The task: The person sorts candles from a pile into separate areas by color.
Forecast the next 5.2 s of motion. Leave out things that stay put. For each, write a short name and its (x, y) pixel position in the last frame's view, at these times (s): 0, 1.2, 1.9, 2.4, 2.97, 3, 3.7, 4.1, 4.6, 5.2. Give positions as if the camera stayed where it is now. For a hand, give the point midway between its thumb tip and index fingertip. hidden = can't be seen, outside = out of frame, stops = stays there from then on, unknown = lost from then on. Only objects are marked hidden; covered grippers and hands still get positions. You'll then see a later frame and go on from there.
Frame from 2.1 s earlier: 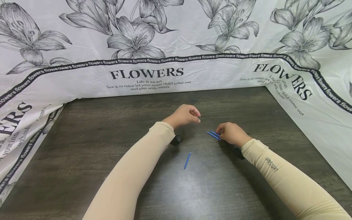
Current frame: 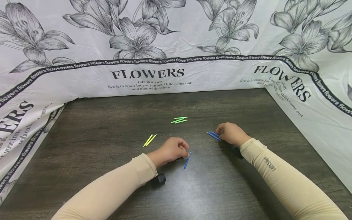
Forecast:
blue candle: (188, 161) (188, 159) (187, 158) (187, 157) (187, 156) (187, 156) (187, 149) (191, 139) (196, 134) (203, 131)
left hand: (187, 154) (186, 160) (185, 160) (185, 160) (185, 160) (185, 159) (186, 150) (189, 141) (195, 136) (202, 133)

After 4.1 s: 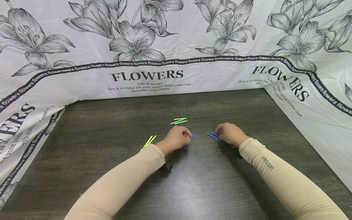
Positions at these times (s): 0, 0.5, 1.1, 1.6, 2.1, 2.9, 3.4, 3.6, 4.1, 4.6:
blue candle: (190, 139) (195, 134) (202, 132) (207, 133) (210, 135) stops
left hand: (188, 141) (194, 136) (201, 133) (206, 135) (207, 137) (208, 138) (208, 137) (209, 137) (209, 136) (201, 130)

